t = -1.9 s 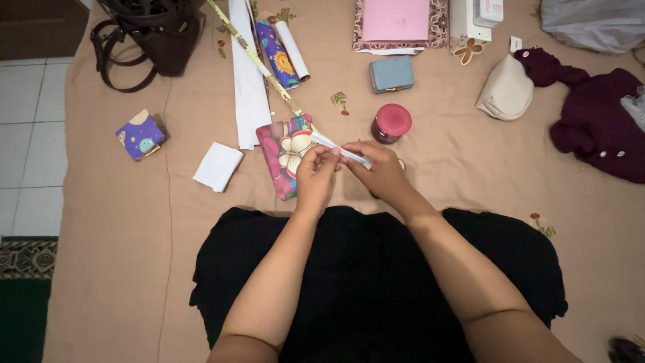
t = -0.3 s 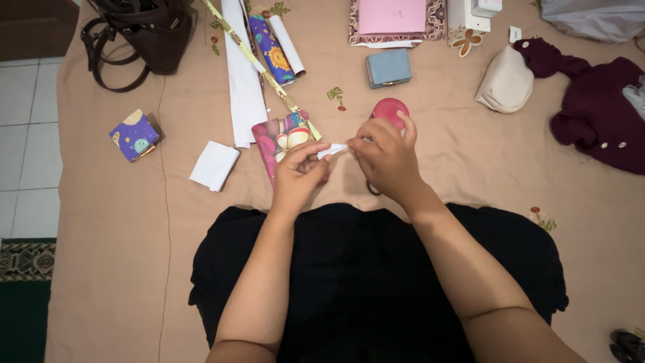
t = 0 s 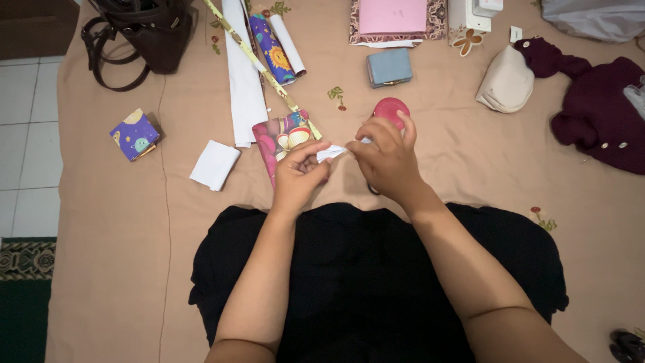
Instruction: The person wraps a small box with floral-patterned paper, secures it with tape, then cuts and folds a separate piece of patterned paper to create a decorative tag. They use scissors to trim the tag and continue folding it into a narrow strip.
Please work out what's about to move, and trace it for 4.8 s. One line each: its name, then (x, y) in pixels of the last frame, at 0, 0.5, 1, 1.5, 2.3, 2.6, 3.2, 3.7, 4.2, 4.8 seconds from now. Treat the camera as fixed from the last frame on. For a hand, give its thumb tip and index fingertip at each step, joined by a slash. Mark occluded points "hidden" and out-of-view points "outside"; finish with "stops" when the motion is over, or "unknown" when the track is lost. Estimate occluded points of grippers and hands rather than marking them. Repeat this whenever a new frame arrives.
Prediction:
pleated white paper strip: (347, 149) (348, 153) (339, 164) (339, 153) (341, 152) (342, 153) (342, 153) (347, 148) stops
left hand: (329, 162)/(328, 144) (323, 159)/(325, 143) (333, 169)/(336, 159) (334, 159)/(334, 151) (327, 154)/(306, 148) (329, 157)/(322, 145) (330, 160)/(322, 135) (327, 157)/(316, 137) (327, 157)/(324, 148) (329, 160)/(325, 152)
right hand: (355, 150)/(351, 148) (360, 148)/(353, 150) (348, 165)/(346, 167) (343, 160)/(344, 150) (348, 157)/(350, 156) (349, 157)/(350, 152) (350, 159)/(347, 156) (353, 153)/(354, 151) stops

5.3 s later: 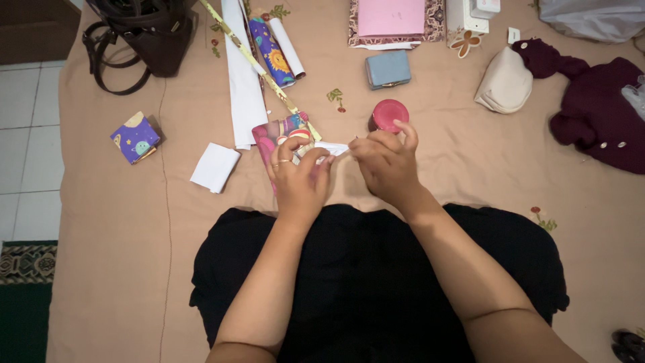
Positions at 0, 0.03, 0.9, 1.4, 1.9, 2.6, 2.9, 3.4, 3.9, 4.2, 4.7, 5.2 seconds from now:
pleated white paper strip: (347, 148) (347, 148) (341, 151) (344, 148) (350, 146) (338, 165) (338, 156) (348, 158) (347, 156) (349, 156) (339, 157) (341, 164)
left hand: (330, 162)/(325, 154) (330, 161)/(325, 153) (323, 159)/(320, 156) (328, 158)/(323, 153) (321, 155)/(317, 151) (330, 163)/(341, 168) (329, 161)/(337, 159) (345, 170)/(345, 162) (345, 165)/(344, 160) (349, 171)/(349, 161) (344, 172)/(346, 153) (341, 175)/(345, 158)
right hand: (358, 148)/(354, 150) (358, 148)/(355, 151) (350, 156)/(349, 156) (353, 151)/(352, 153) (362, 147)/(358, 152) (346, 163)/(347, 166) (355, 145)/(364, 134) (353, 154)/(352, 146) (349, 150)/(356, 142) (338, 161)/(347, 157) (336, 170)/(342, 168) (341, 170)/(336, 173)

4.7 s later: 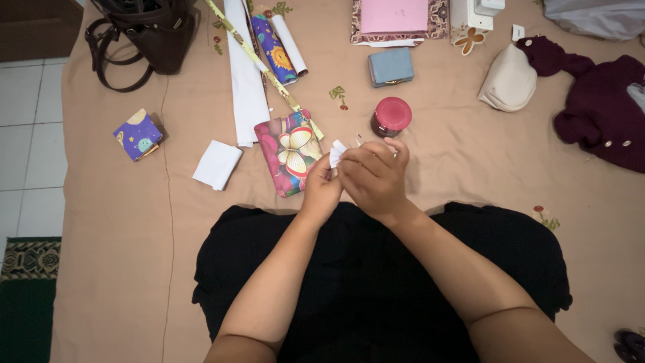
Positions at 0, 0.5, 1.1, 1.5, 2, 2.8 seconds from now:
pleated white paper strip: (342, 156) (344, 163) (354, 164) (353, 161) (352, 161) (359, 175)
left hand: (346, 171)/(348, 153) (343, 175)/(347, 157) (351, 171)/(355, 169) (347, 167)/(352, 162) (349, 170)/(350, 169) (356, 180)/(365, 173)
right hand: (339, 169)/(344, 167) (343, 169)/(338, 172) (355, 154)/(357, 136) (358, 151)/(361, 146) (352, 156)/(361, 141) (352, 164)/(362, 136)

